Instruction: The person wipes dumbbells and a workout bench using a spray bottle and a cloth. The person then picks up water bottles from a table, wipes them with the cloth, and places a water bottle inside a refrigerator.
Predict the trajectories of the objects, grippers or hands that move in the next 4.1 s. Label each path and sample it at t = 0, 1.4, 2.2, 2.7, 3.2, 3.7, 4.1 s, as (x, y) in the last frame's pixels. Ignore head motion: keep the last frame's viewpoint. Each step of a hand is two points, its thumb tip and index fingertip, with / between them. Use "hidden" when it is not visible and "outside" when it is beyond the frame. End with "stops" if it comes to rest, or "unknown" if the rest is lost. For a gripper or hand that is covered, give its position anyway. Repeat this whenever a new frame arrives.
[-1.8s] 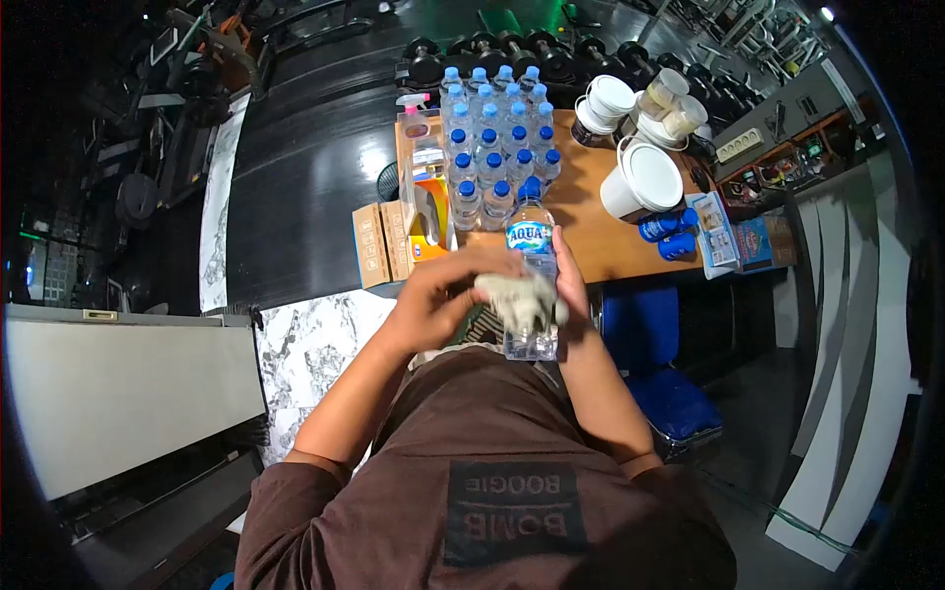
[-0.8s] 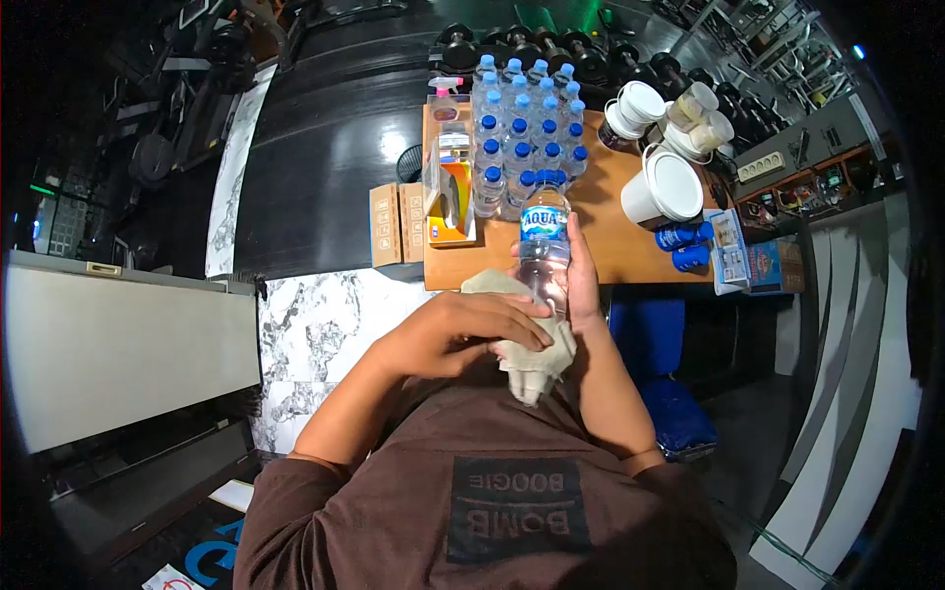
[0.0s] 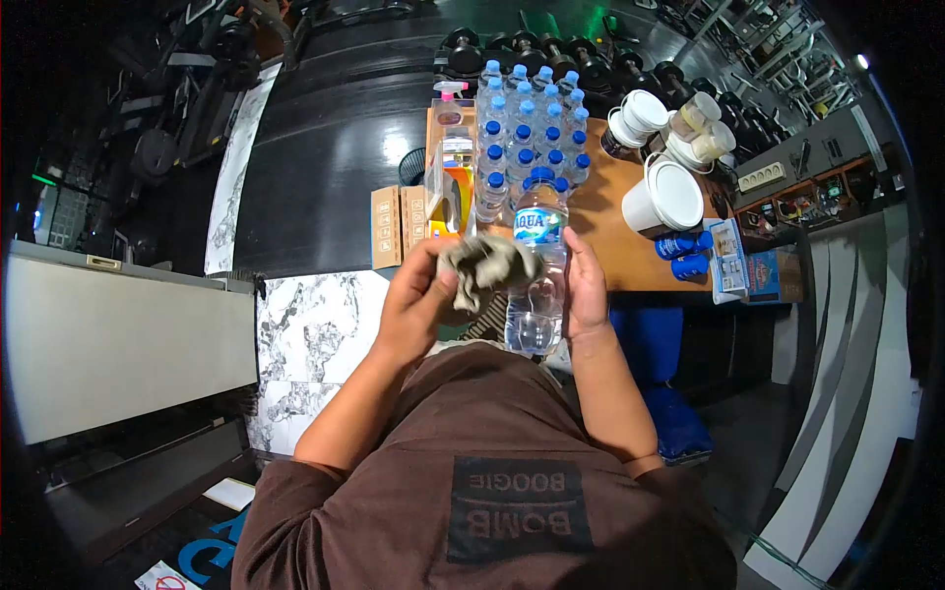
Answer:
clear Aqua water bottle with blue cap: (537, 270) (524, 287) (535, 271) (530, 276) (531, 277) (525, 277) (537, 267)
beige cleaning cloth: (486, 267) (535, 240) (544, 301) (547, 286) (547, 274) (531, 260) (548, 318)
left hand: (454, 267)/(465, 242) (507, 246)/(529, 225) (521, 301)/(543, 292) (527, 302)/(553, 286) (520, 288)/(541, 267) (506, 272)/(527, 251) (505, 312)/(539, 306)
right hand: (574, 221)/(525, 224) (550, 244)/(504, 247) (565, 228)/(513, 237) (569, 248)/(533, 245) (566, 242)/(522, 243) (559, 231)/(510, 235) (569, 221)/(526, 228)

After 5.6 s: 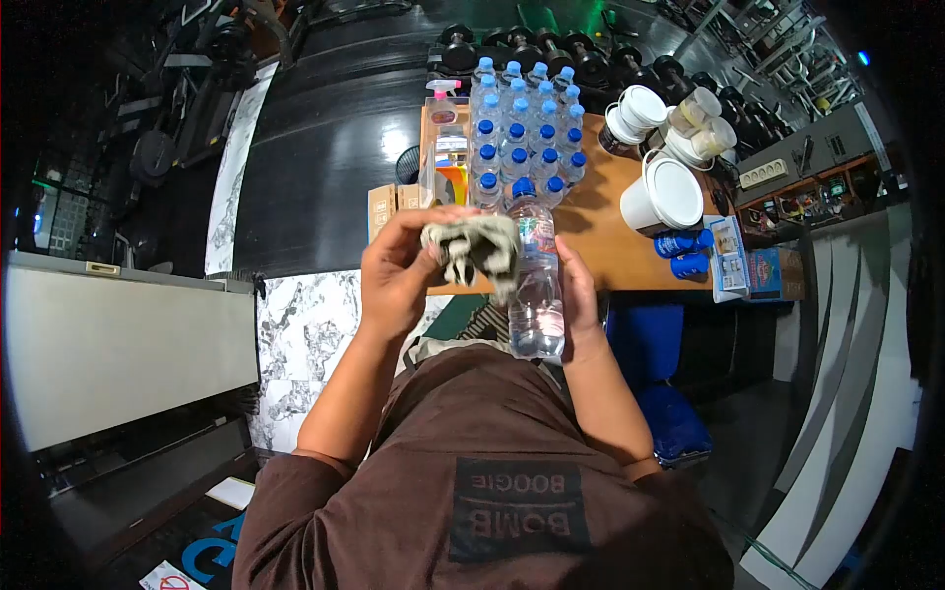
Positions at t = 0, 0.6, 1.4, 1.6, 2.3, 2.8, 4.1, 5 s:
clear Aqua water bottle with blue cap: (536, 277) (518, 294) (516, 292) (523, 282) (530, 282) (529, 279) (519, 277) (539, 273)
beige cleaning cloth: (478, 251) (524, 210) (516, 225) (524, 280) (521, 248) (533, 285) (514, 227) (528, 336)
left hand: (445, 242)/(449, 213) (501, 202)/(507, 180) (494, 227)/(503, 207) (496, 269)/(509, 257) (492, 246)/(507, 224) (508, 276)/(520, 264) (486, 248)/(499, 224) (501, 340)/(527, 337)
right hand: (563, 229)/(513, 236) (545, 242)/(495, 268) (539, 243)/(491, 263) (553, 233)/(500, 246) (553, 234)/(504, 250) (555, 229)/(511, 242) (549, 230)/(497, 236) (567, 222)/(524, 235)

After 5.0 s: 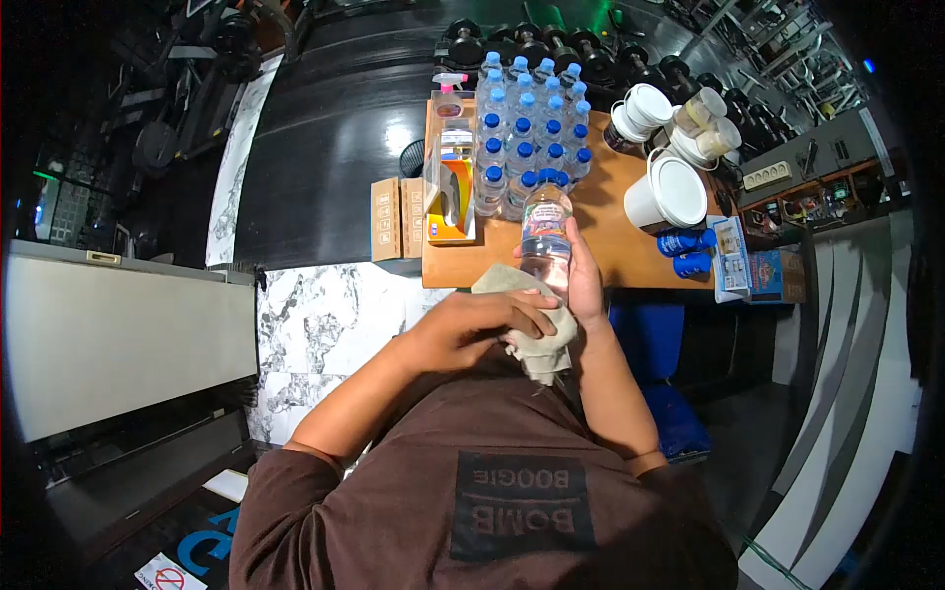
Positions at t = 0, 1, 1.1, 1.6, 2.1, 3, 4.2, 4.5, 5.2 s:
clear Aqua water bottle with blue cap: (545, 265) (550, 255) (547, 258) (530, 277) (527, 274) (527, 274) (524, 267) (536, 255) (529, 252)
beige cleaning cloth: (534, 326) (482, 256) (473, 227) (545, 210) (545, 222) (530, 233) (534, 235) (535, 304) (531, 272)
left hand: (507, 330)/(533, 327) (452, 250)/(463, 232) (448, 222)/(454, 204) (517, 219)/(540, 189) (512, 230)/(533, 195) (488, 234)/(521, 207) (499, 245)/(530, 227) (511, 295)/(540, 293) (497, 272)/(527, 260)
right hand: (574, 215)/(530, 227) (573, 219)/(524, 231) (574, 218)/(521, 229) (560, 226)/(507, 248) (553, 231)/(502, 249) (558, 238)/(510, 245) (565, 226)/(512, 227) (576, 210)/(519, 218) (565, 210)/(511, 217)

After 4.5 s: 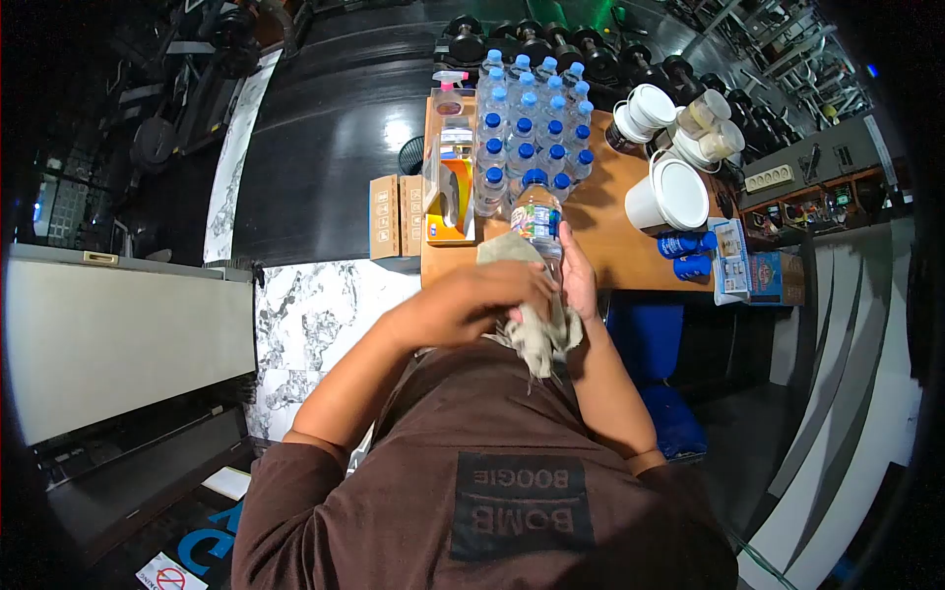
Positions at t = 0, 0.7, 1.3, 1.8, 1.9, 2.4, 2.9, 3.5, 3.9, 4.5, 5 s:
clear Aqua water bottle with blue cap: (536, 263) (529, 259) (536, 258) (516, 276) (520, 274) (519, 275) (513, 276) (519, 276) (525, 269) (519, 269) (527, 258)
beige cleaning cloth: (534, 317) (530, 284) (460, 212) (538, 182) (544, 224) (537, 211) (516, 212) (520, 234) (530, 277) (529, 276) (532, 331)
left hand: (510, 307)/(540, 307) (496, 283)/(527, 273) (428, 206)/(444, 186) (510, 178)/(518, 154) (524, 214)/(537, 192) (512, 204)/(521, 184) (496, 222)/(511, 201) (492, 248)/(511, 228) (488, 274)/(520, 266) (493, 293)/(522, 281) (495, 328)/(520, 328)
right hand: (577, 217)/(519, 225) (567, 217)/(511, 223) (566, 225)/(534, 214) (552, 232)/(492, 248) (551, 241)/(498, 252) (550, 238)/(496, 253) (547, 239)/(502, 243) (553, 245)/(507, 244) (554, 233)/(521, 220) (547, 228)/(520, 217) (554, 219)/(532, 201)

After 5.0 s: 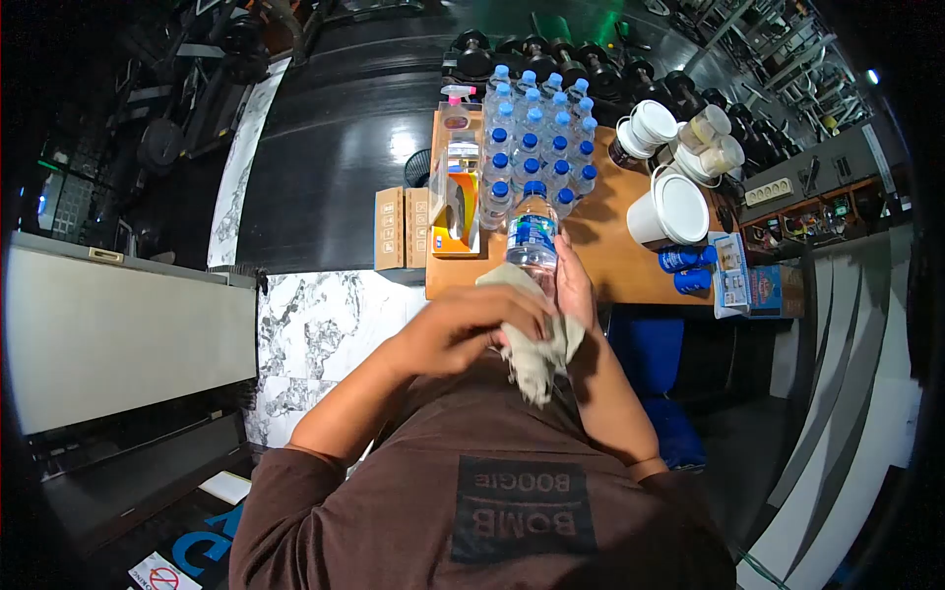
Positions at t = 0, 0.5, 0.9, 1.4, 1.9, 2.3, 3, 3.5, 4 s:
clear Aqua water bottle with blue cap: (532, 270) (521, 283) (536, 281) (539, 281) (528, 284) (520, 287) (534, 287) (534, 293) (569, 321)
beige cleaning cloth: (537, 338) (494, 195) (550, 288) (550, 290) (548, 314) (528, 276) (469, 283) (539, 213) (598, 252)
left hand: (502, 335)/(526, 335) (473, 191)/(485, 170) (526, 287)/(552, 277) (530, 293)/(544, 284) (518, 318)/(549, 309) (504, 283)/(520, 268) (448, 289)/(462, 265) (521, 205)/(529, 190) (586, 238)/(597, 233)
right hand: (558, 232)/(537, 215) (550, 238)/(499, 250) (580, 249)/(528, 244) (563, 247)/(519, 255) (552, 240)/(514, 249) (559, 247)/(513, 250) (553, 251)/(527, 242) (557, 248)/(516, 270) (604, 298)/(565, 293)

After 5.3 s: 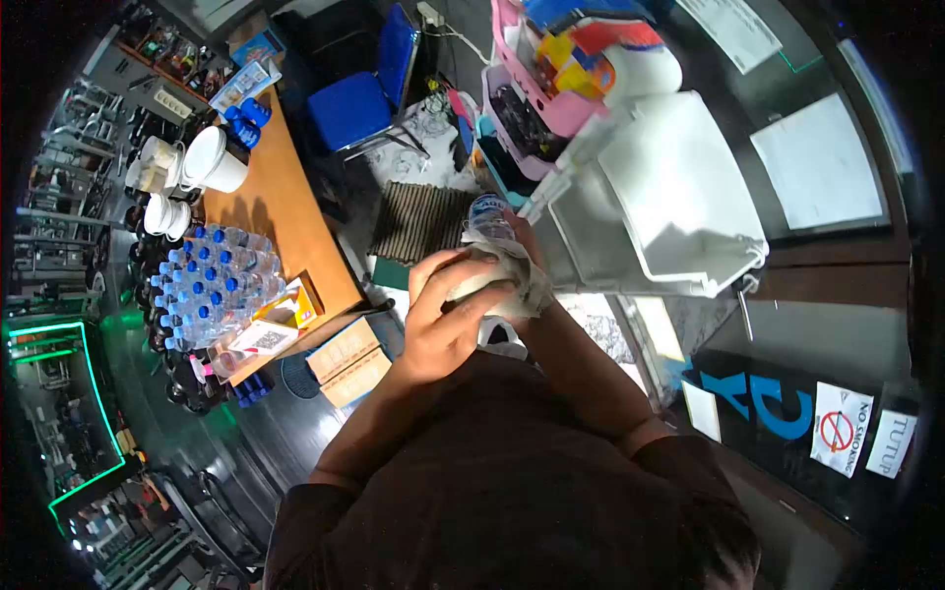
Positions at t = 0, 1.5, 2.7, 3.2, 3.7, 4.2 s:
clear Aqua water bottle with blue cap: (492, 233) (491, 271) (553, 224) (560, 224) (524, 233) hidden
beige cleaning cloth: (505, 277) (444, 310) (467, 320) (466, 320) (468, 337) (440, 341)
left hand: (482, 301)/(501, 283) (438, 309)/(437, 307) (462, 317)/(461, 318) (460, 316)/(460, 318) (462, 335)/(461, 336) (448, 346)/(434, 331)
right hand: (522, 207)/(471, 224) (494, 267)/(515, 258) (548, 222)/(567, 220) (555, 226)/(568, 224) (490, 287)/(503, 277) (464, 295)/(471, 277)

